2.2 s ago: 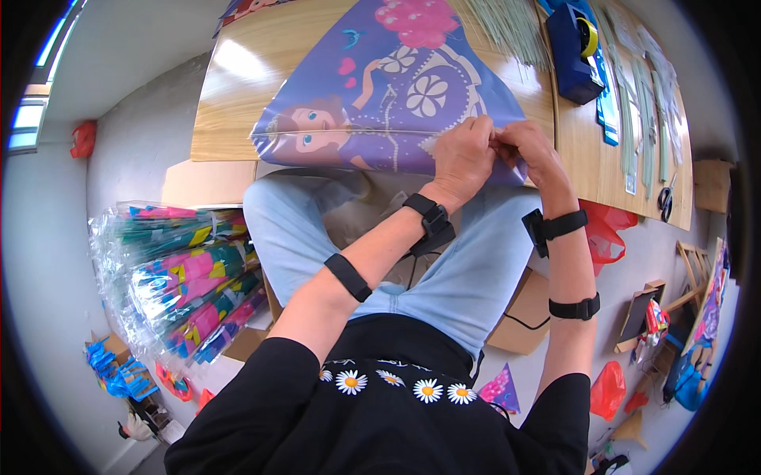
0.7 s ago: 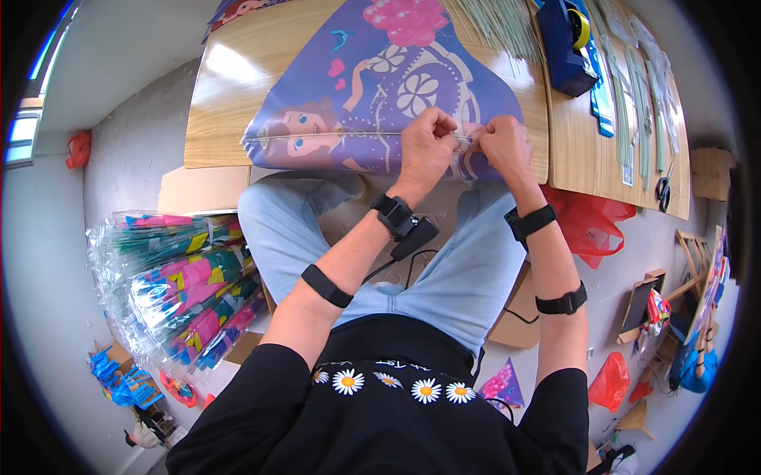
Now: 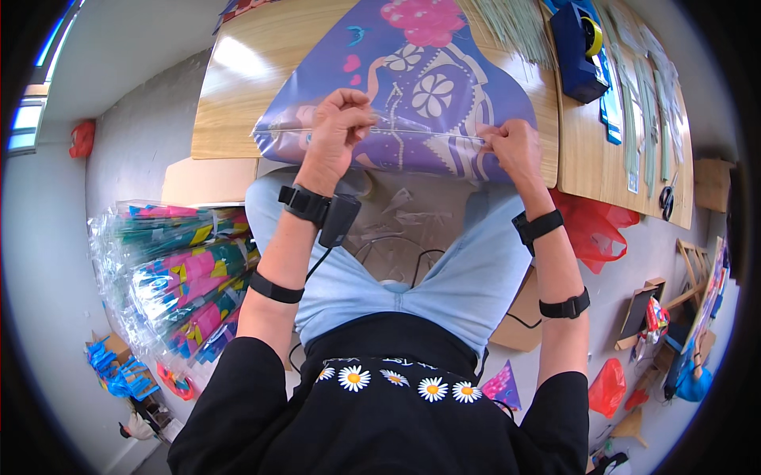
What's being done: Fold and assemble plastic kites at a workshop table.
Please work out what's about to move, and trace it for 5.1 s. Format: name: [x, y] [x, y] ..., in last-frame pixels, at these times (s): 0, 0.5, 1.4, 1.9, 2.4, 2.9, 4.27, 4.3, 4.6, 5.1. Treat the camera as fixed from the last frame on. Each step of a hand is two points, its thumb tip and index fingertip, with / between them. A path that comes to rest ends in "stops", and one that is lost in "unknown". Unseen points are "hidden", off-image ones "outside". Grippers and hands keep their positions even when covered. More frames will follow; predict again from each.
clear tape strip: [426, 128] [394, 126] [400, 97] [422, 103] [422, 109] [429, 106] [417, 115] [416, 113] [418, 109] [416, 106]
left hand: [370, 115]/[364, 99] [312, 113]/[306, 100] [384, 97]/[391, 79] [409, 121]/[405, 89] [406, 117]/[404, 108] [423, 114]/[425, 97] [408, 108]/[398, 92] [409, 107]/[399, 91] [417, 102]/[406, 87] [396, 113]/[391, 105]
right hand: [484, 133]/[494, 145] [490, 136]/[499, 143] [411, 118]/[423, 95] [432, 104]/[434, 99] [443, 113]/[446, 104] [443, 116]/[439, 108] [429, 129]/[433, 122] [431, 128]/[437, 117] [433, 118]/[427, 108] [439, 103]/[443, 104]

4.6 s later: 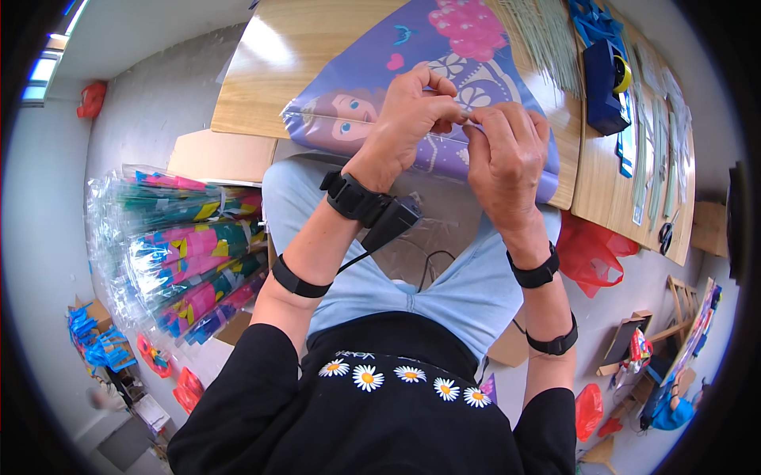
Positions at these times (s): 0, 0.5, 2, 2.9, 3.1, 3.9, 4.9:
clear tape strip: [465, 116] [459, 114] [483, 112] [491, 146] [491, 146] [505, 152] [506, 152]
left hand: [464, 109]/[454, 94] [439, 116]/[434, 108] [456, 113]/[459, 84] [408, 120]/[401, 89] [406, 120]/[400, 90] [485, 139]/[485, 125] [484, 144]/[482, 126]
right hand: [477, 127]/[476, 117] [483, 114]/[486, 116] [510, 115]/[513, 120] [537, 150]/[539, 153] [535, 154]/[535, 157] stops

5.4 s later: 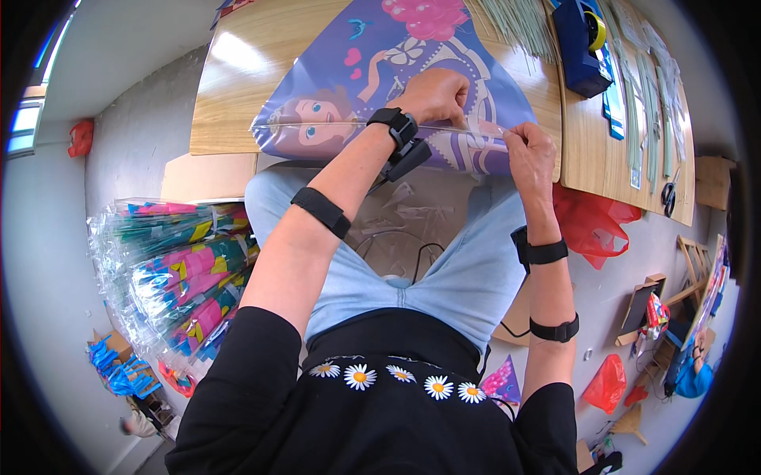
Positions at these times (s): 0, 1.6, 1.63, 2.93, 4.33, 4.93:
left hand: [460, 127]/[454, 107] [461, 129]/[454, 107] [461, 130]/[454, 107] [459, 130]/[455, 109] [434, 179]/[445, 130] [428, 185]/[443, 132]
right hand: [509, 133]/[511, 137] [505, 137]/[509, 141] [506, 137]/[509, 141] [505, 139]/[507, 141] [441, 177]/[464, 128] [485, 157]/[521, 130]

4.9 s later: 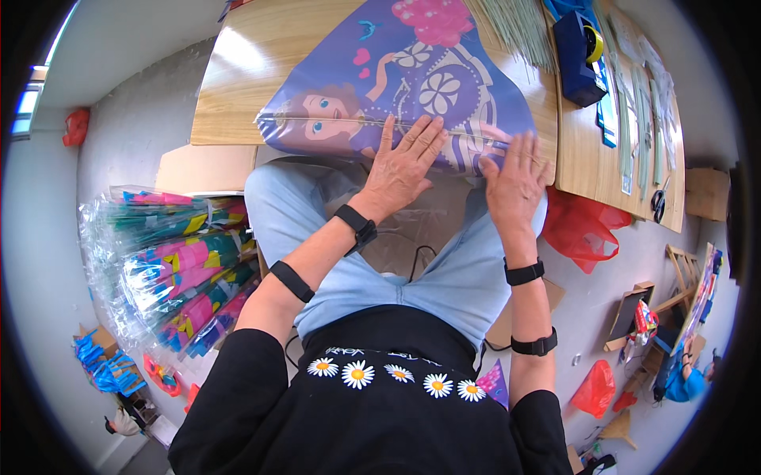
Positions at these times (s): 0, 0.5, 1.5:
left hand: [427, 185]/[446, 134] [408, 185]/[423, 133] [389, 184]/[398, 129]
right hand: [484, 160]/[520, 136] [435, 175]/[457, 130] [417, 169]/[442, 128]

